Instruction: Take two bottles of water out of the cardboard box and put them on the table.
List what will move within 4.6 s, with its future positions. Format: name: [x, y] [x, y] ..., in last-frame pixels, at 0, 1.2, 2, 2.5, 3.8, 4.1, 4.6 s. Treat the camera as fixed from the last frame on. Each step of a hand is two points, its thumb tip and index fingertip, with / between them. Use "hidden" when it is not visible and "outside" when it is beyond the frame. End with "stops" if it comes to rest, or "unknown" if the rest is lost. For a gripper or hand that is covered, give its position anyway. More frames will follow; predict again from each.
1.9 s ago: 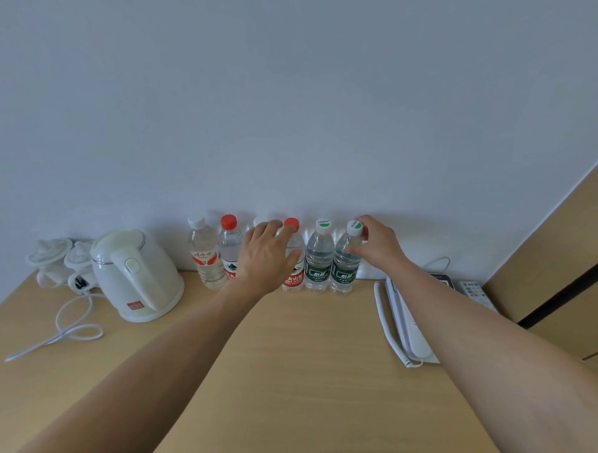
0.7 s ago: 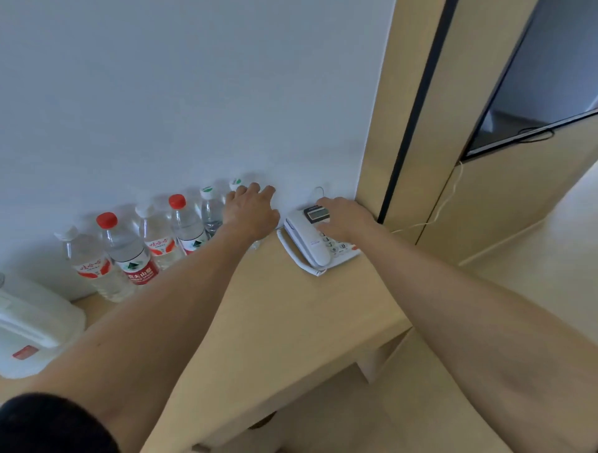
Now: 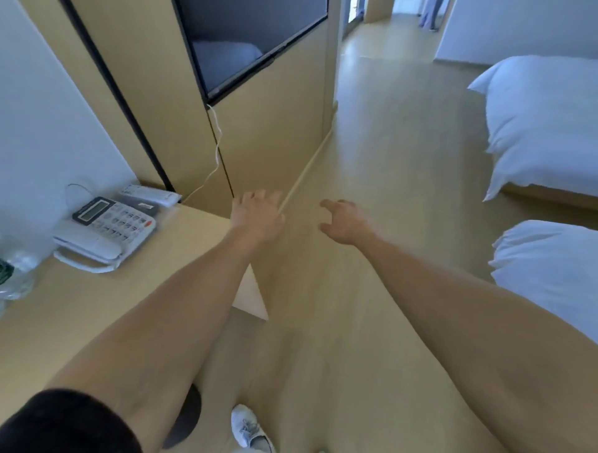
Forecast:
left hand: [280, 213]/[277, 194] [392, 154]/[390, 137] [429, 111]/[426, 99] [429, 88]/[428, 78] [436, 37]/[434, 31] [438, 32]/[435, 27] [436, 19]/[434, 16]
right hand: [319, 224]/[323, 201] [441, 161]/[452, 149] [461, 110]/[465, 102] [456, 90]/[459, 81] [455, 38]/[458, 34] [455, 33]/[459, 30] [454, 19]/[458, 18]

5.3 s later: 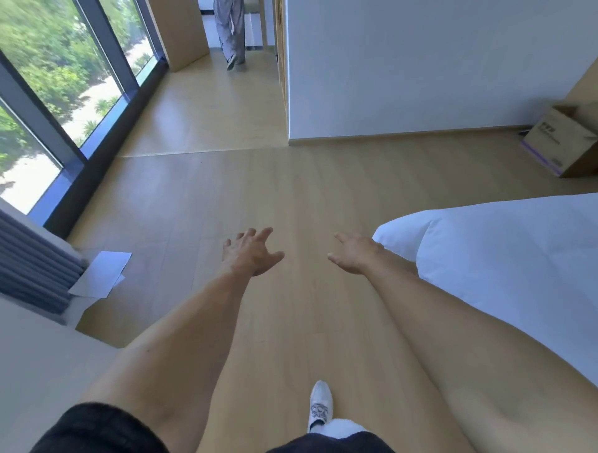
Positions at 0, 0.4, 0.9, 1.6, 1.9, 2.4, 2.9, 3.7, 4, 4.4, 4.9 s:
left hand: [283, 251]/[270, 228] [298, 190]/[287, 174] [316, 136]/[313, 125] [358, 101]/[358, 93] [382, 88]/[382, 81] [422, 83]/[425, 78] [453, 66]/[459, 61] [514, 56]/[519, 52] [533, 56]/[537, 53] [560, 56]/[566, 54] [590, 50]/[597, 49]
right hand: [330, 253]/[337, 234] [336, 195]/[343, 185] [343, 141]/[353, 135] [381, 109]/[392, 106] [406, 97]/[417, 95] [440, 93]/[452, 93] [471, 74]/[484, 74] [530, 65]/[542, 67] [550, 63]/[562, 65] [576, 60]/[587, 63] outside

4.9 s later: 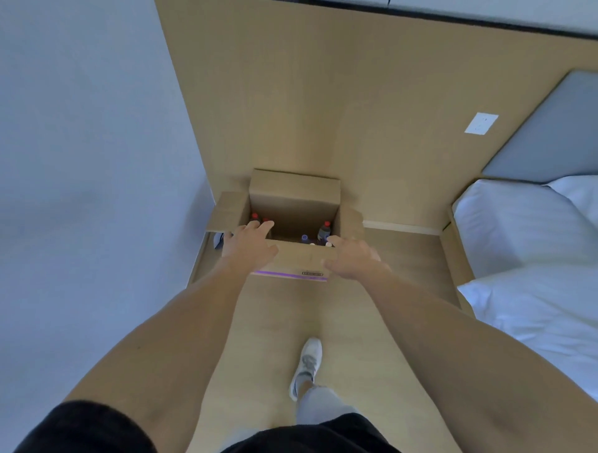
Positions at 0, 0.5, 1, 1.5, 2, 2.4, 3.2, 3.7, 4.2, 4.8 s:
left hand: [272, 246]/[270, 222] [276, 182]/[271, 171] [271, 174]/[267, 167] [267, 200]/[266, 194] [279, 224]/[280, 217] [288, 239]/[288, 230] [287, 246]/[288, 238] [293, 253]/[299, 246] [296, 256]/[303, 246] [299, 246]/[298, 242]
right hand: [324, 261]/[330, 244] [303, 188]/[308, 179] [297, 180]/[302, 174] [289, 205]/[293, 200] [292, 231]/[295, 225] [298, 240]/[299, 236] [305, 242]/[303, 237] [311, 247]/[309, 244] stops

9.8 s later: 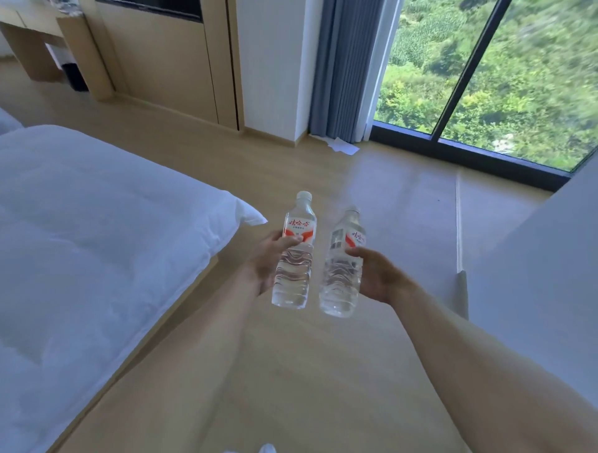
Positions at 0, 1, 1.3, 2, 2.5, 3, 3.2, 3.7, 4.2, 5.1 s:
white-capped water bottle with red and white label: [295, 253] [318, 143] [322, 127] [276, 95] [248, 83] [235, 72] [231, 67] [211, 64] [180, 58] [140, 49]
white-capped water bottle with red and white label: [344, 264] [351, 151] [351, 129] [300, 97] [270, 82] [253, 72] [249, 67] [229, 63] [196, 57] [154, 47]
left hand: [302, 241]/[305, 239] [323, 136]/[316, 140] [329, 117]/[320, 125] [279, 87]/[277, 93] [250, 76]/[246, 81] [237, 67]/[233, 72] [232, 61]/[230, 67] [213, 58]/[210, 64] [180, 53]/[178, 59] [141, 44]/[138, 51]
right hand: [341, 253]/[330, 250] [348, 146]/[348, 144] [349, 125]/[348, 124] [297, 93]/[299, 93] [266, 77]/[268, 78] [251, 68]/[250, 69] [248, 63]/[245, 64] [227, 59]/[226, 60] [193, 54]/[193, 56] [151, 44]/[149, 47]

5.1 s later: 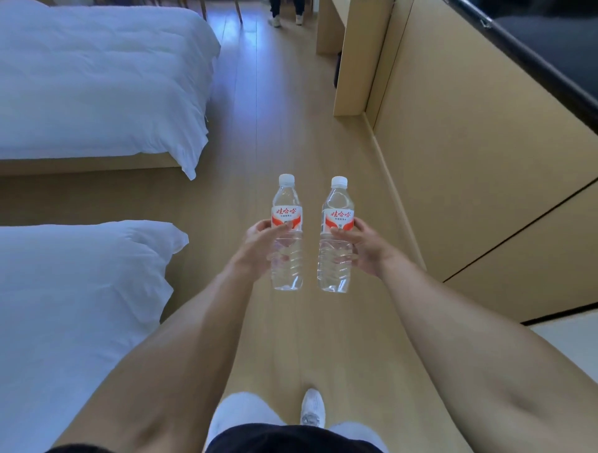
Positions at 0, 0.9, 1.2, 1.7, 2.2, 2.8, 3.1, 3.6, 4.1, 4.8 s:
white-capped water bottle with red and white label: [287, 234] [261, 115] [259, 95] [265, 44] [268, 21] outside outside outside outside outside
white-capped water bottle with red and white label: [336, 236] [292, 117] [288, 97] [292, 49] [289, 23] outside outside outside outside outside
left hand: [294, 227]/[288, 226] [266, 105]/[266, 112] [263, 85]/[262, 93] [270, 33]/[264, 42] [272, 11]/[267, 20] outside outside outside outside outside
right hand: [329, 232]/[334, 220] [283, 109]/[294, 111] [281, 90]/[289, 93] [286, 42]/[291, 47] [284, 16]/[290, 21] outside outside outside outside outside

